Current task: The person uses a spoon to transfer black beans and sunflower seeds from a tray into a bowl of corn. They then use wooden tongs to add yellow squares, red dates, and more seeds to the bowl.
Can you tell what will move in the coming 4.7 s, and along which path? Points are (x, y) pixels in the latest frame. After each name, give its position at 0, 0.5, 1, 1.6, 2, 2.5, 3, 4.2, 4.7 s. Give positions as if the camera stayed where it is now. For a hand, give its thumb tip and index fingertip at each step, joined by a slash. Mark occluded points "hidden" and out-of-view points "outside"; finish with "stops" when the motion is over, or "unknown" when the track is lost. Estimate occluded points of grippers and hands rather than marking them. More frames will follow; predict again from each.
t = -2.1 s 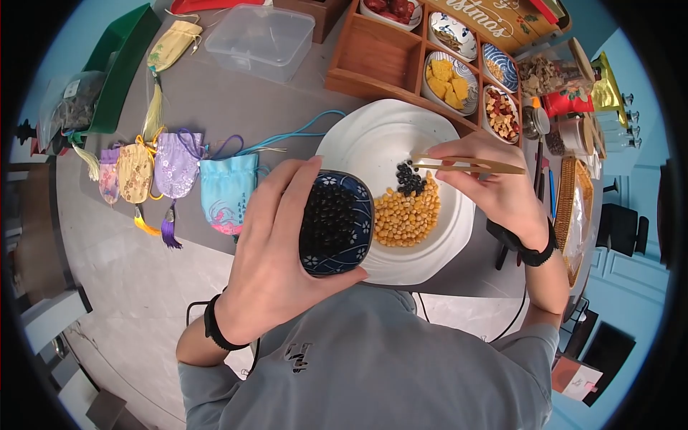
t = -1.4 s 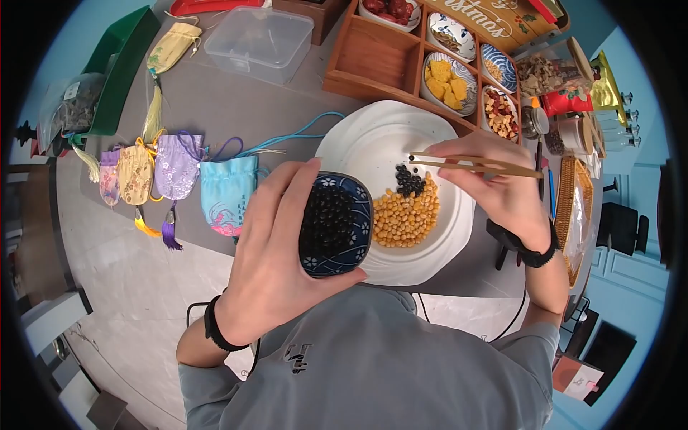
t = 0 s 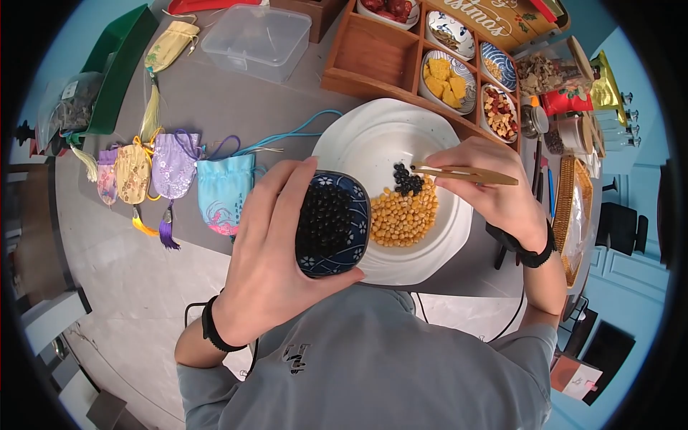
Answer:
wooden tongs: (466, 173) (459, 257) (509, 174) (474, 188) (479, 265) (509, 189) (469, 178) (505, 169) (468, 176)
right hand: (442, 183)/(437, 162) (402, 272)/(400, 233) (470, 186)/(471, 162) (449, 197)/(449, 178) (411, 277)/(415, 241) (462, 200)/(465, 173) (445, 188)/(440, 169) (465, 184)/(465, 160) (442, 190)/(437, 170)

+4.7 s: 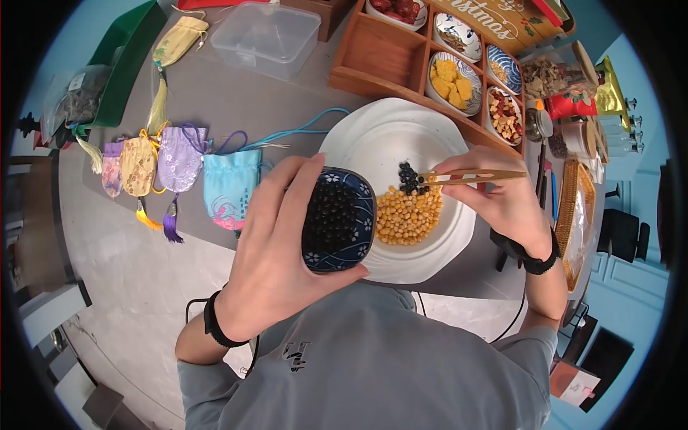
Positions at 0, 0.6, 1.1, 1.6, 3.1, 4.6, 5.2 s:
wooden tongs: (473, 176) (475, 247) (515, 184) (481, 196) (483, 194) (486, 194) (457, 275)
right hand: (447, 190)/(442, 170) (410, 265)/(412, 225) (479, 192)/(480, 168) (455, 204)/(456, 185) (457, 201)/(457, 182) (459, 201)/(459, 181) (396, 291)/(394, 257)

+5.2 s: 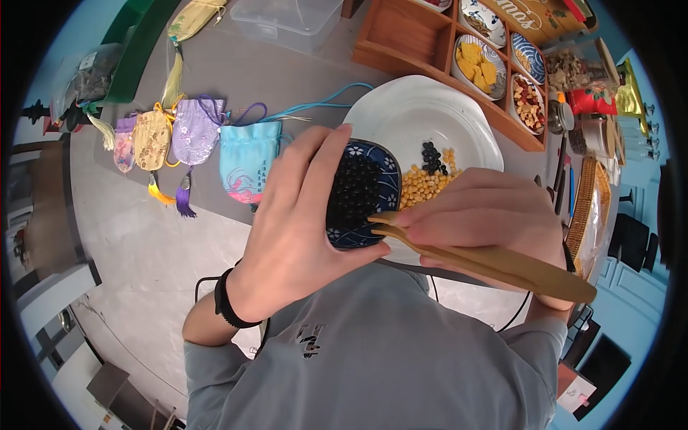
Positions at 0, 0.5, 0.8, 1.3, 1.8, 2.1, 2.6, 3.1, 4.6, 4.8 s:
wooden tongs: (484, 257) (549, 162) (512, 181) (500, 178) (506, 243) (484, 246) (533, 176) (500, 180) (501, 166) (495, 167)
right hand: (420, 271)/(421, 233) (510, 168)/(511, 146) (482, 186)/(482, 167) (473, 187)/(472, 166) (444, 249)/(449, 217) (422, 254)/(420, 221) (500, 179)/(504, 158) (473, 187)/(473, 166) (474, 173)/(470, 152) (470, 173)/(466, 152)

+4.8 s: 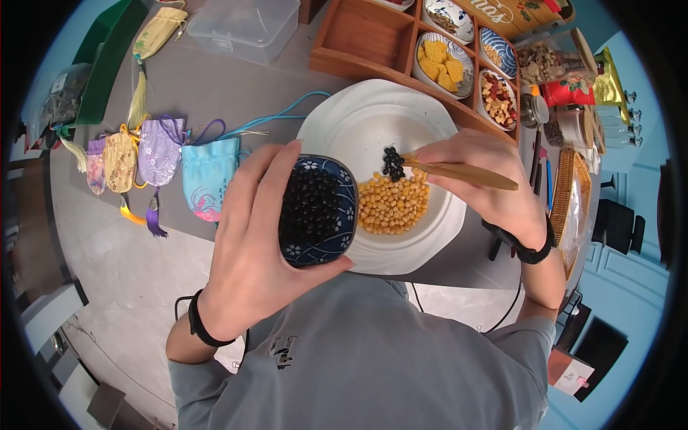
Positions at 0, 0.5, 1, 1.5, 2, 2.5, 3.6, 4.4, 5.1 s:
wooden tongs: (460, 171) (482, 249) (501, 231) (473, 169) (461, 177) (511, 203) (452, 184) (501, 166) (463, 169)
right hand: (433, 179)/(427, 157) (417, 259)/(416, 229) (432, 243)/(440, 206) (442, 183)/(437, 160) (432, 188)/(425, 166) (448, 219)/(454, 185) (422, 195)/(418, 174) (451, 180)/(453, 153) (433, 178)/(431, 156)

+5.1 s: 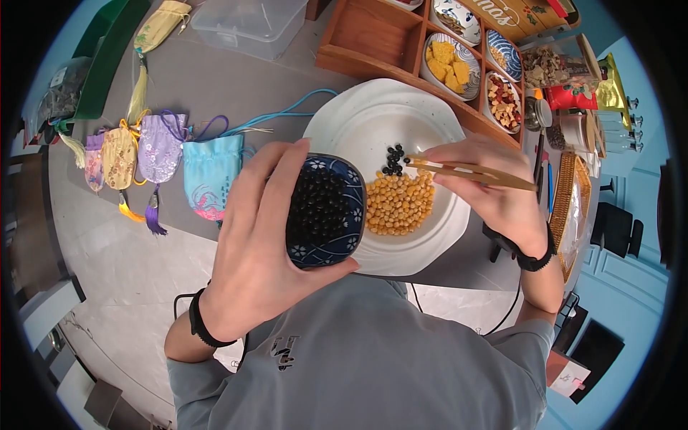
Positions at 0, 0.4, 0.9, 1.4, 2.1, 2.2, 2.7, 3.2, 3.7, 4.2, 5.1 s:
wooden tongs: (471, 172) (480, 260) (529, 211) (462, 159) (468, 248) (490, 237) (461, 155) (512, 187) (510, 211) (463, 175) (491, 244)
right hand: (441, 180)/(439, 158) (413, 273)/(416, 233) (467, 224)/(475, 183) (432, 170)/(429, 147) (406, 259)/(410, 224) (426, 240)/(424, 202) (430, 166)/(426, 143) (454, 207)/(453, 169) (446, 229)/(451, 186) (432, 186)/(429, 162) (423, 259)/(428, 212)

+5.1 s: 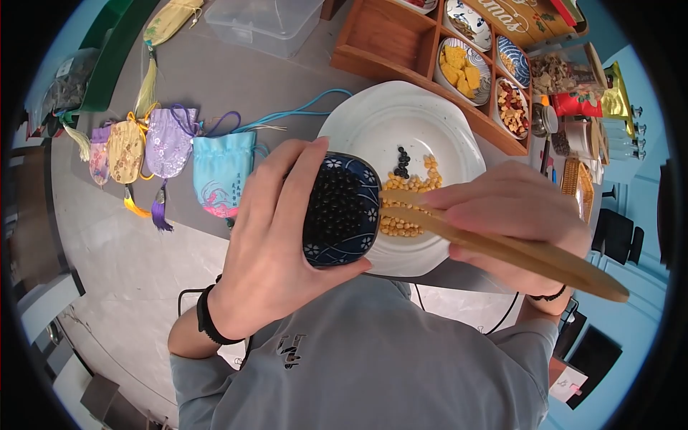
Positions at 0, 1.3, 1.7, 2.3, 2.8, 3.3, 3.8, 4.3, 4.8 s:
wooden tongs: (505, 246) (521, 238) (524, 208) (459, 189) (458, 185) (457, 183) (496, 237) (464, 183) (449, 180)
right hand: (439, 260)/(447, 214) (458, 249)/(469, 206) (464, 216)/(468, 185) (433, 195)/(430, 173) (431, 191)/(427, 170) (428, 191)/(425, 167) (435, 249)/(440, 207) (430, 189)/(428, 164) (419, 190)/(415, 166)

